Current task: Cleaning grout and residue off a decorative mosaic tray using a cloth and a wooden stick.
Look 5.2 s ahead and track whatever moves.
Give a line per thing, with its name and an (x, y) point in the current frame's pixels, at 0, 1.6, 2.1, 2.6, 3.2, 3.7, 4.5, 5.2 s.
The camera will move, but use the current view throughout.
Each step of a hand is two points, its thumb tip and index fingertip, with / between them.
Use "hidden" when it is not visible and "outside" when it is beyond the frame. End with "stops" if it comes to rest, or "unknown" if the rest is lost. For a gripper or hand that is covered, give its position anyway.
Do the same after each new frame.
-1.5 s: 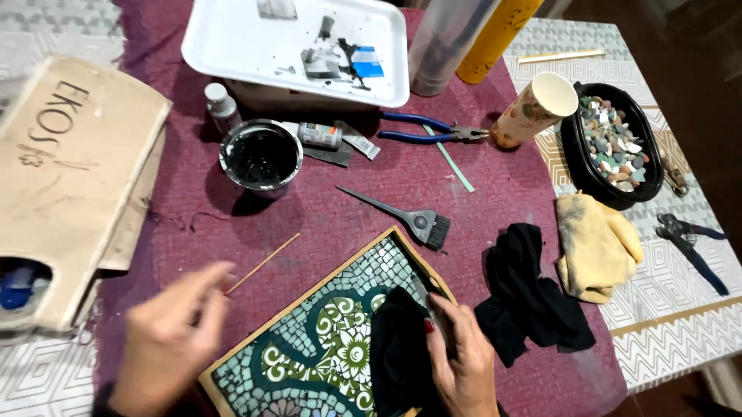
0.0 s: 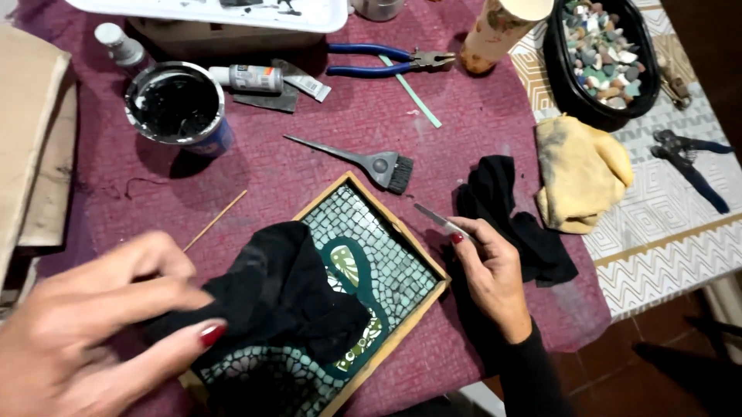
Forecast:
wooden mosaic tray: (319, 303) (319, 303) (278, 280) outside outside outside outside outside
black wiping cloth: (272, 299) (451, 224) (468, 227) stops
small metal blade: (438, 220) (393, 194) stops
left hand: (206, 344)/(214, 322) (188, 383)/outside (152, 354)/(154, 339) unknown
right hand: (459, 241)/(450, 221) (440, 210)/(455, 196) (411, 238)/(420, 239) outside outside outside outside outside

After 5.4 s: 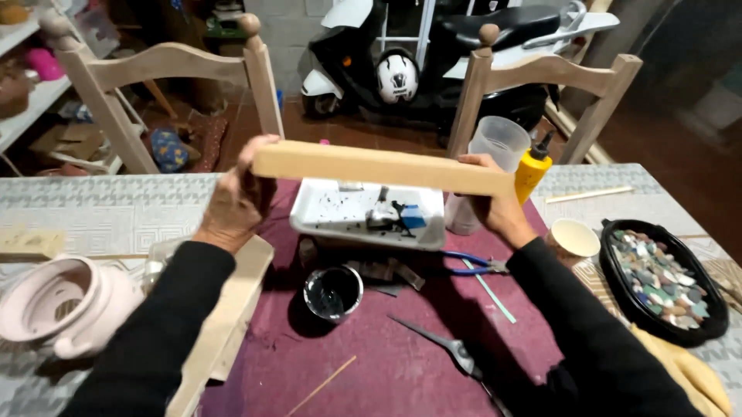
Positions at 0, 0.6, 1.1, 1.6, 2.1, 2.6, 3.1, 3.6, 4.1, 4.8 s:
wooden mosaic tray: (380, 169) outside outside outside outside stops
dark gray tint brush: (452, 349) (454, 345) (456, 343) (490, 350) outside outside outside outside outside (351, 407)
left hand: (254, 184)/(261, 159) (246, 391)/(250, 349) outside outside (255, 397)/(259, 378) (254, 398)/(257, 377) (248, 397)/(249, 377) (243, 398)/(245, 378) stops
right hand: (460, 183)/(460, 155) (509, 408)/outside (460, 351)/(458, 333) (472, 372)/(462, 349) outside outside outside outside outside (326, 404)/(321, 404)

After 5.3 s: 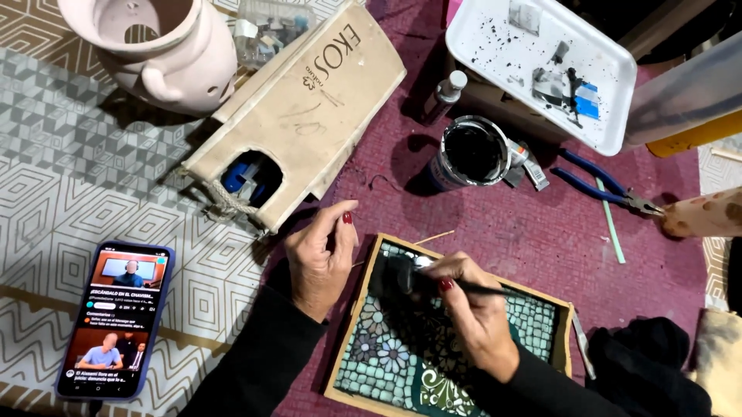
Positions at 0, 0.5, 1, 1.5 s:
right hand: (445, 282)/(428, 280) (449, 268)/(432, 267) (438, 264)/(424, 265) (442, 280)/(427, 282)

